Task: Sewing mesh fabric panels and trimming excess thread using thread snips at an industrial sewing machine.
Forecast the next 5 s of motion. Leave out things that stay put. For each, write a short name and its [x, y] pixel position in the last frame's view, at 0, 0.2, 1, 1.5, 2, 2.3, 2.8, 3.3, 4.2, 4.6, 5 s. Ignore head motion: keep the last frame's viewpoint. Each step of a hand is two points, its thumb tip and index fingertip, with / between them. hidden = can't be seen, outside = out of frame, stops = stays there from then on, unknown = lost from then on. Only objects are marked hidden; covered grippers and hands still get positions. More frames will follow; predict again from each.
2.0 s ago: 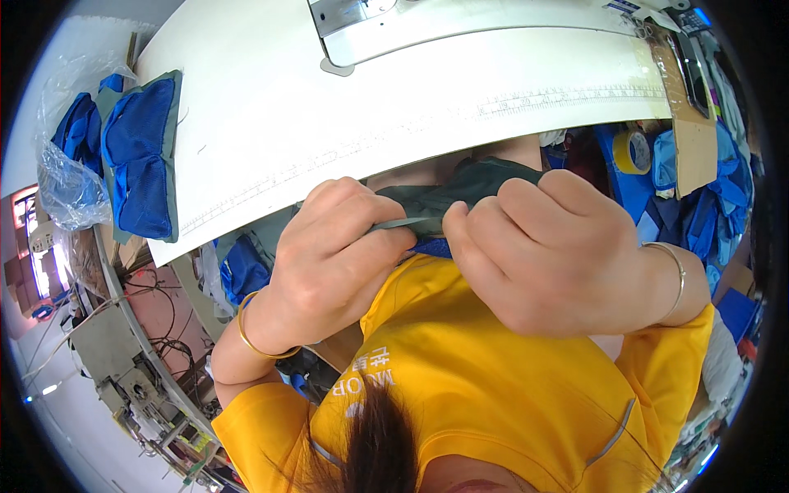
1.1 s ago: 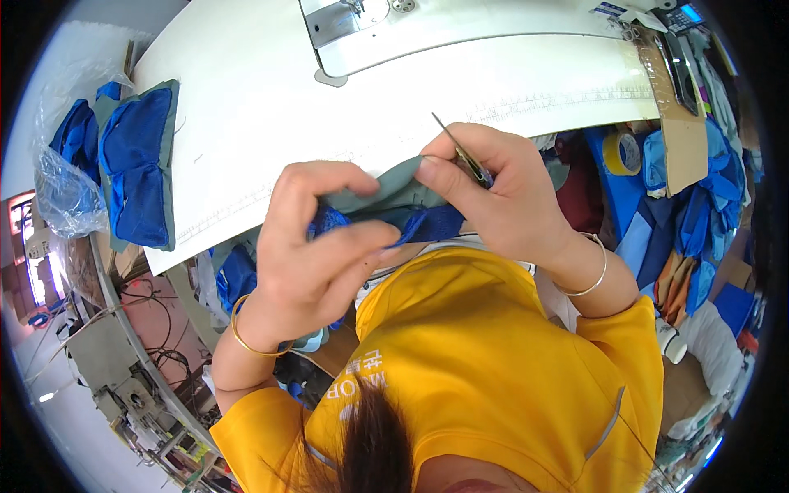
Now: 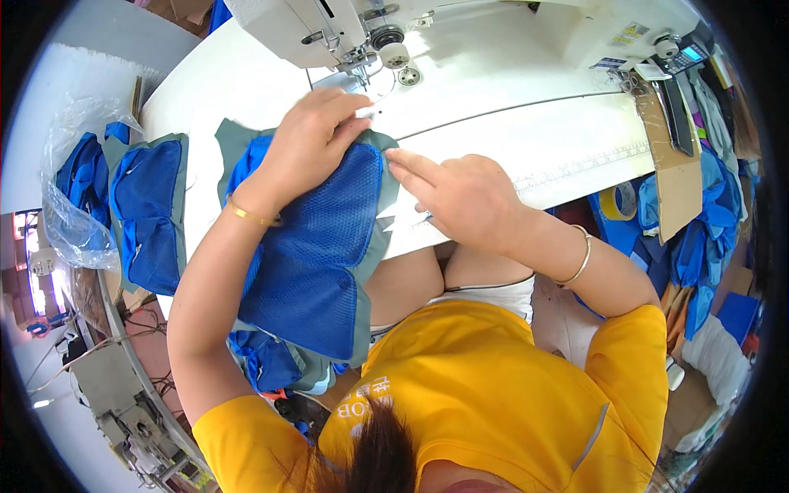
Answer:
blue mesh panel with grey backing: [308, 240] [318, 237] [262, 146] [261, 131] [272, 127] [273, 124] [270, 124] stops
thread snips: [401, 222] [415, 215] [407, 176] [417, 178] [415, 176] [416, 180] [420, 178] [411, 128] [418, 180] [407, 194] [414, 128]
left hand: [368, 132]/[372, 117] [351, 212]/[335, 157] [337, 141]/[345, 97] [348, 141]/[352, 92] [361, 154]/[359, 132] [361, 151]/[362, 130] [365, 128]/[361, 121] [369, 125]/[365, 118] [365, 136]/[371, 120] [360, 128]/[364, 108] [365, 124]/[375, 108]
right hand: [424, 195]/[406, 169] [431, 197]/[414, 174] [418, 152]/[401, 139] [433, 154]/[412, 133] [428, 156]/[407, 137] [420, 153]/[408, 142] [414, 155]/[407, 142] [400, 139]/[434, 129] [424, 175]/[401, 144] [417, 170]/[395, 149] [404, 143]/[442, 127]

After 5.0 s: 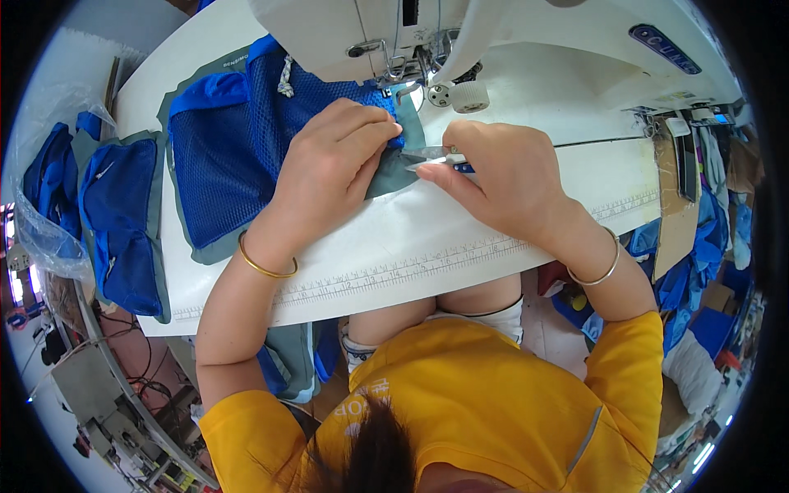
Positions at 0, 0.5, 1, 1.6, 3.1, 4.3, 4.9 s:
thread snips: [439, 159] [437, 149] [435, 147] [441, 220] [428, 233] [433, 182] [436, 180]
left hand: [380, 146]/[396, 130] [381, 146]/[392, 131] [379, 147]/[392, 132] [384, 158]/[390, 142] [375, 172]/[386, 158] [389, 156]/[388, 137] [376, 147]/[372, 124]
right hand: [427, 176]/[470, 161] [424, 162]/[463, 148] [420, 160]/[454, 145] [443, 200]/[429, 173] [427, 211]/[432, 186] [456, 159]/[419, 130] [441, 158]/[419, 125]

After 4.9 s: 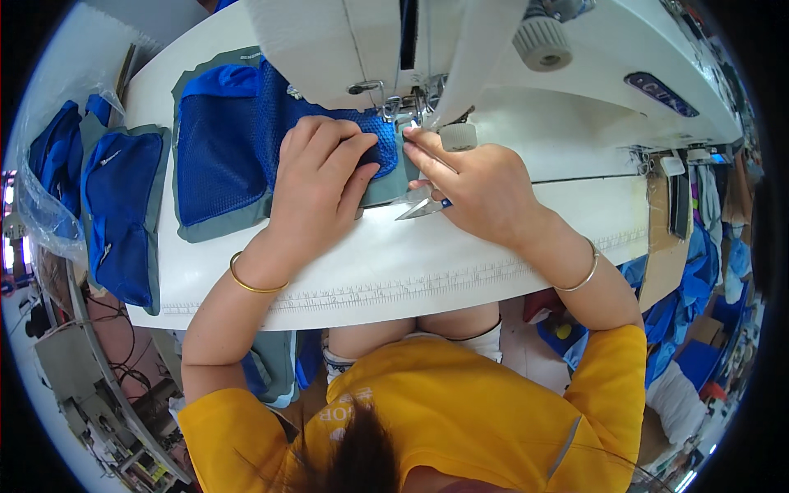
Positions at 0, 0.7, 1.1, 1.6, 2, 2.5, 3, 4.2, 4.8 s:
thread snips: [425, 206] [413, 174] [410, 171] [412, 168] [409, 167] [403, 168] [424, 214] [430, 182] [433, 180]
left hand: [370, 170]/[368, 148] [361, 186]/[363, 171] [362, 185]/[370, 174] [371, 167]/[382, 150] [372, 168]/[379, 157] [373, 169]/[380, 158] [380, 174]/[382, 166] [377, 142]/[374, 136] [362, 149]/[366, 136]
right hand: [433, 185]/[414, 152] [427, 183]/[444, 185] [428, 182]/[434, 180] [433, 180]/[443, 181] [428, 180]/[437, 181] [433, 185]/[437, 184] [431, 192]/[420, 180] [448, 168]/[408, 141] [432, 167]/[435, 150]

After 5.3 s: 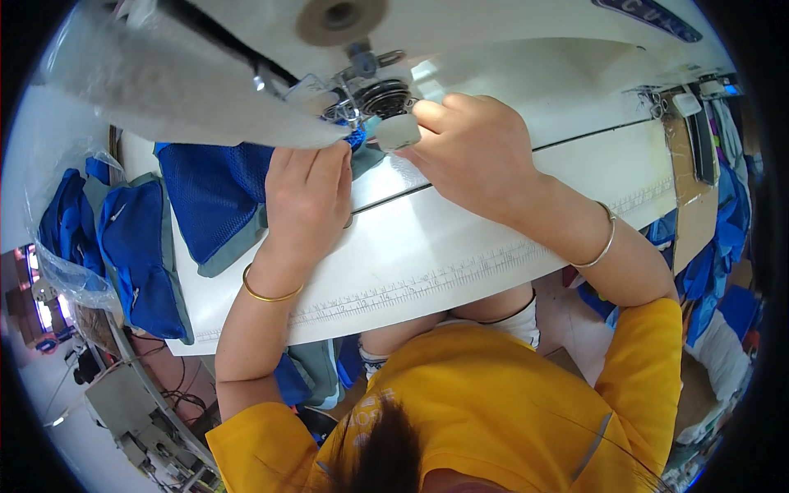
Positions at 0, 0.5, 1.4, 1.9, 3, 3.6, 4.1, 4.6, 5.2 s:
blue mesh panel with grey backing: [240, 179] [237, 191] [231, 192] [272, 169] [234, 178] [229, 194] [234, 202] stops
left hand: [342, 155]/[344, 146] [347, 156]/[345, 150] [345, 193]/[334, 190] [273, 173]/[269, 169] [343, 164]/[346, 156] [349, 153]/[347, 138] [339, 146]/[342, 142] [350, 145]/[348, 137] [358, 147]/[350, 140]
right hand: [412, 149]/[420, 145] [422, 148]/[418, 150] [415, 139]/[417, 131] [393, 162]/[403, 148] [422, 143]/[422, 141] [427, 143]/[426, 146] [423, 146]/[429, 154] [428, 138]/[426, 143] [423, 140]/[424, 144]

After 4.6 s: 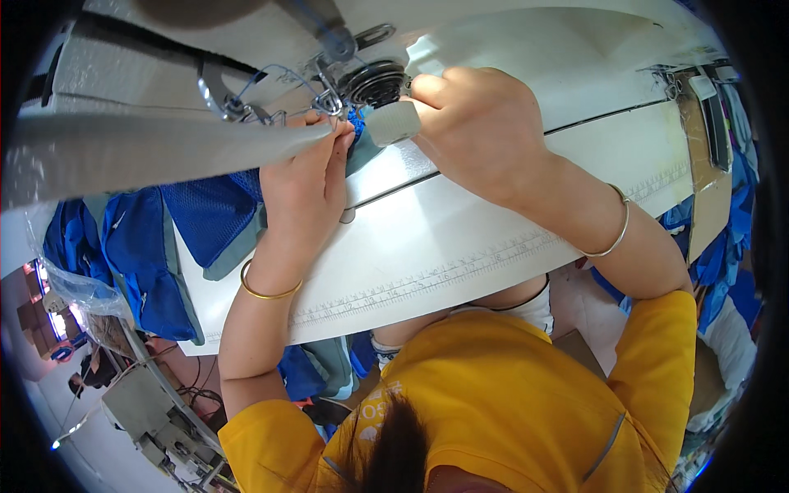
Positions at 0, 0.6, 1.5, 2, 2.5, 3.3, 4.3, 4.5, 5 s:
blue mesh panel with grey backing: [228, 201] [227, 205] [226, 180] [227, 171] [226, 176] [230, 185] [227, 193] [223, 196] [221, 198]
right hand: [433, 122]/[430, 127] [427, 125]/[428, 129] [430, 120]/[422, 120] [402, 115]/[406, 105] [416, 123]/[426, 121] [420, 120]/[421, 123] stops

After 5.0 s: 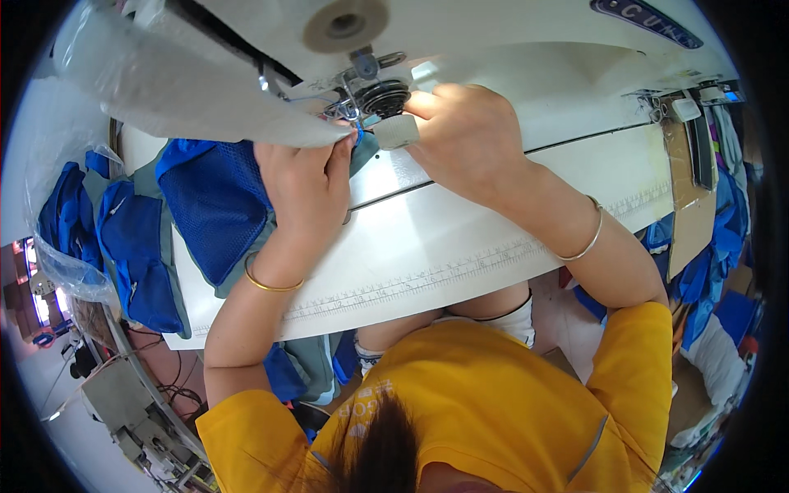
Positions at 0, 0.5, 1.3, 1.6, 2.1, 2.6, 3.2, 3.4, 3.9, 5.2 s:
blue mesh panel with grey backing: [224, 191] [228, 198] [230, 204] [228, 203] [229, 196] [233, 190] [238, 200] [239, 209] [296, 248] [303, 241]
thread snips: hidden hidden hidden hidden hidden [388, 127] [398, 174] [401, 190] [407, 198] [394, 176]
left hand: [342, 142]/[340, 134] [343, 142]/[338, 138] [340, 142]/[346, 136] [337, 144]/[342, 138] [349, 148]/[350, 141] [357, 153]/[354, 149] [337, 159]/[348, 146] [324, 158]/[336, 140] [331, 168]/[349, 141] [313, 140]/[315, 125]
right hand: [416, 131]/[421, 136] [419, 131]/[417, 137] [409, 137]/[411, 138] [409, 137]/[407, 136] [417, 128]/[412, 131] [406, 130]/[416, 129] [418, 132]/[424, 114] [411, 166]/[401, 145] [421, 166]/[421, 159] [423, 149]/[402, 131]

